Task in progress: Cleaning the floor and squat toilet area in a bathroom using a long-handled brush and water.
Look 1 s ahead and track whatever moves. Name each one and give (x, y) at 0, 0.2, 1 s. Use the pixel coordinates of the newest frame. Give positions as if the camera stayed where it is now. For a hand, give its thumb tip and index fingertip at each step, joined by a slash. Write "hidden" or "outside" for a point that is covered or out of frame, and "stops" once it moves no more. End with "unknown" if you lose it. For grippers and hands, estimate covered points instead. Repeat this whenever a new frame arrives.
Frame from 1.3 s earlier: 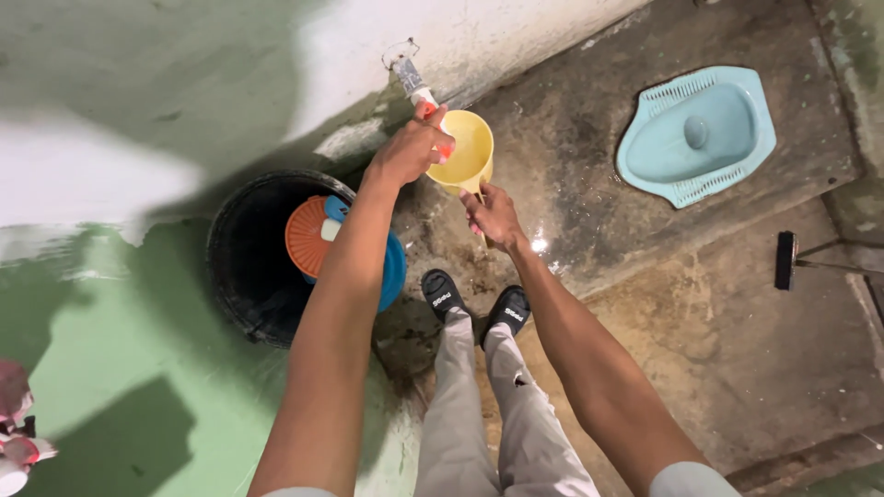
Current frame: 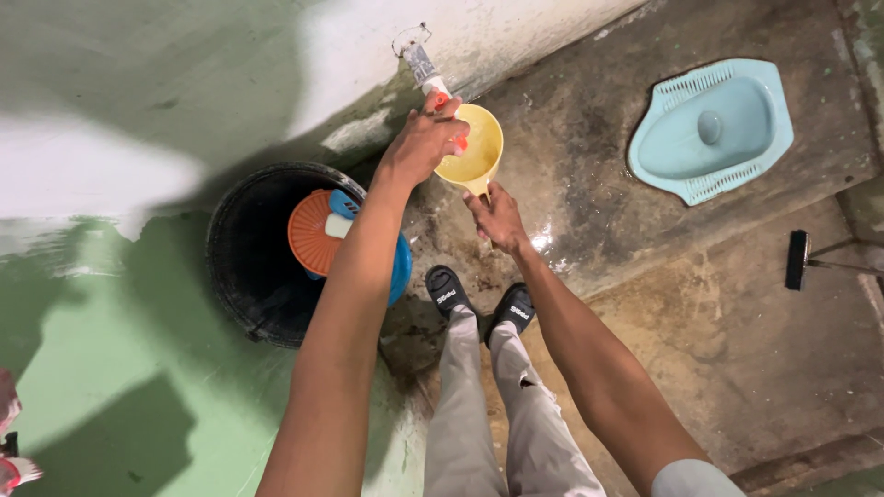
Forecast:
red tap handle: (450, 123) (453, 121) (457, 75)
left hand: (459, 154)/(464, 137) (463, 151)/(468, 131) (469, 76)/(447, 72)

